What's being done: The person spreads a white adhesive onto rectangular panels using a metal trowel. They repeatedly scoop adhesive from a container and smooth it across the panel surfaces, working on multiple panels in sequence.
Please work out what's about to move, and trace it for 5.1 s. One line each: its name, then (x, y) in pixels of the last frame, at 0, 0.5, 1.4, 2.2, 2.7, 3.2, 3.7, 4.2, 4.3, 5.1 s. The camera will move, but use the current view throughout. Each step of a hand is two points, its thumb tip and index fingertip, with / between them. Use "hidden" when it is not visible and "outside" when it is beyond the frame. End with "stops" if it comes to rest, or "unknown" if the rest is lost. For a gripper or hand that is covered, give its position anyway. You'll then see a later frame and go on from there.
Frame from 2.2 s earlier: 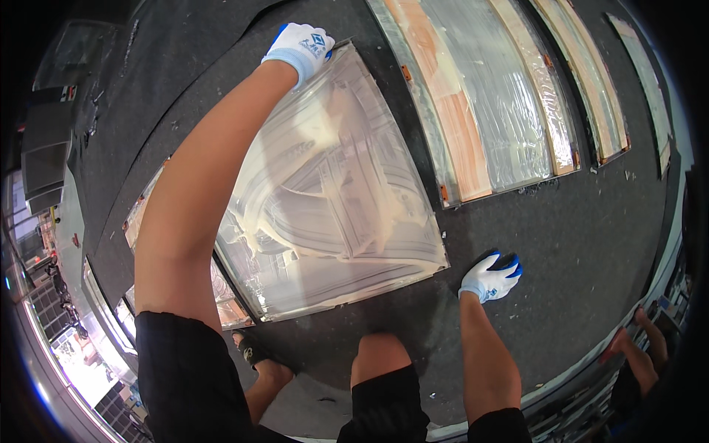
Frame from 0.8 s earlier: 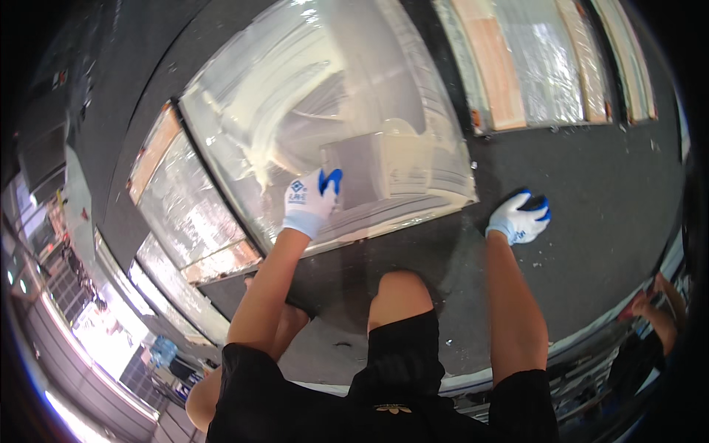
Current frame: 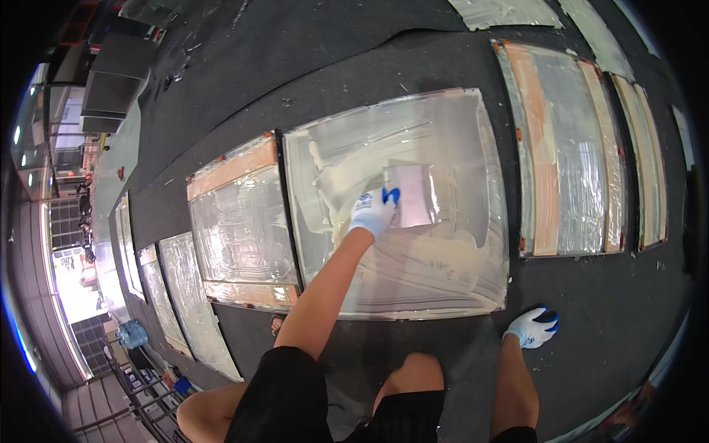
wide metal trowel: (410, 196) (306, 124) (341, 284) (352, 156) (451, 272) (486, 291) (478, 284) (420, 148) (405, 133) (365, 151)
left hand: (390, 195)/(381, 196) (296, 134)/(288, 137) (325, 305)/(324, 301) (334, 169)/(333, 164) (425, 278)/(431, 266) (474, 289)/(472, 282) (465, 282)/(463, 273) (407, 134)/(404, 125) (389, 119)/(386, 110) (351, 143)/(338, 150)

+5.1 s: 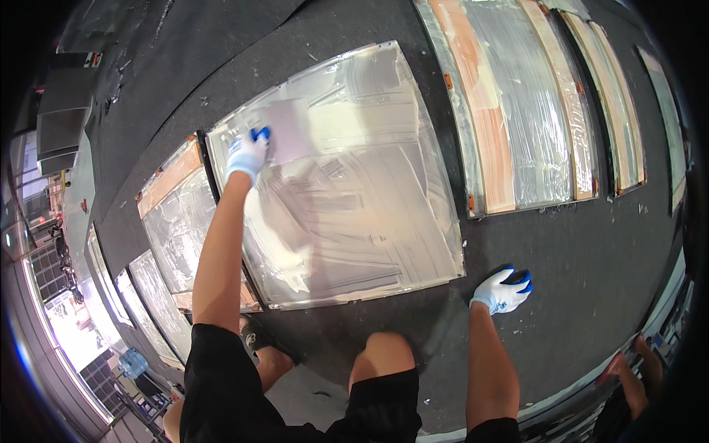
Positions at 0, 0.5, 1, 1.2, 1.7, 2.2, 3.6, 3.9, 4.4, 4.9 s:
wide metal trowel: (285, 132) (383, 94) (291, 118) (243, 162) (291, 213) (267, 247) (266, 238) (287, 210) (331, 277) (298, 204)
left hand: (267, 127)/(258, 138) (365, 85)/(360, 102) (274, 117)/(264, 125) (226, 167)/(221, 178) (265, 218)/(264, 212) (247, 255)/(244, 248) (245, 243)/(241, 232) (264, 217)/(271, 206) (311, 280)/(316, 272) (280, 197)/(279, 191)

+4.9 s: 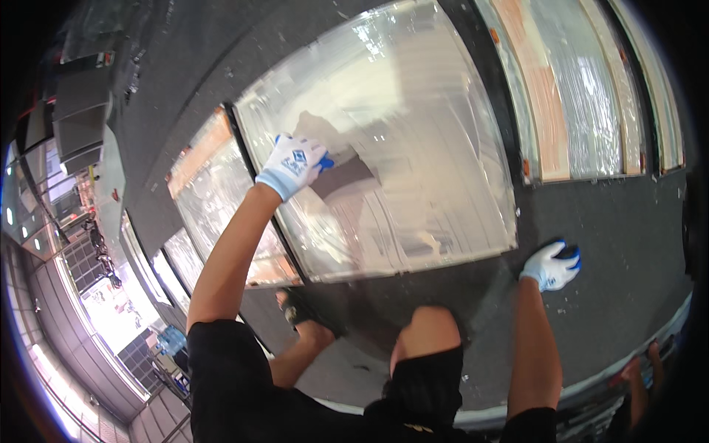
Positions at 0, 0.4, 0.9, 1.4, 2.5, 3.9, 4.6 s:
wide metal trowel: (339, 169) (282, 89) (411, 80) (401, 118) (456, 196) (299, 185) (278, 166)
left hand: (319, 164)/(317, 157) (258, 95)/(254, 89) (382, 73)/(368, 81) (368, 125)/(369, 129) (437, 208)/(430, 216) (278, 197)/(292, 203) (252, 173)/(257, 184)

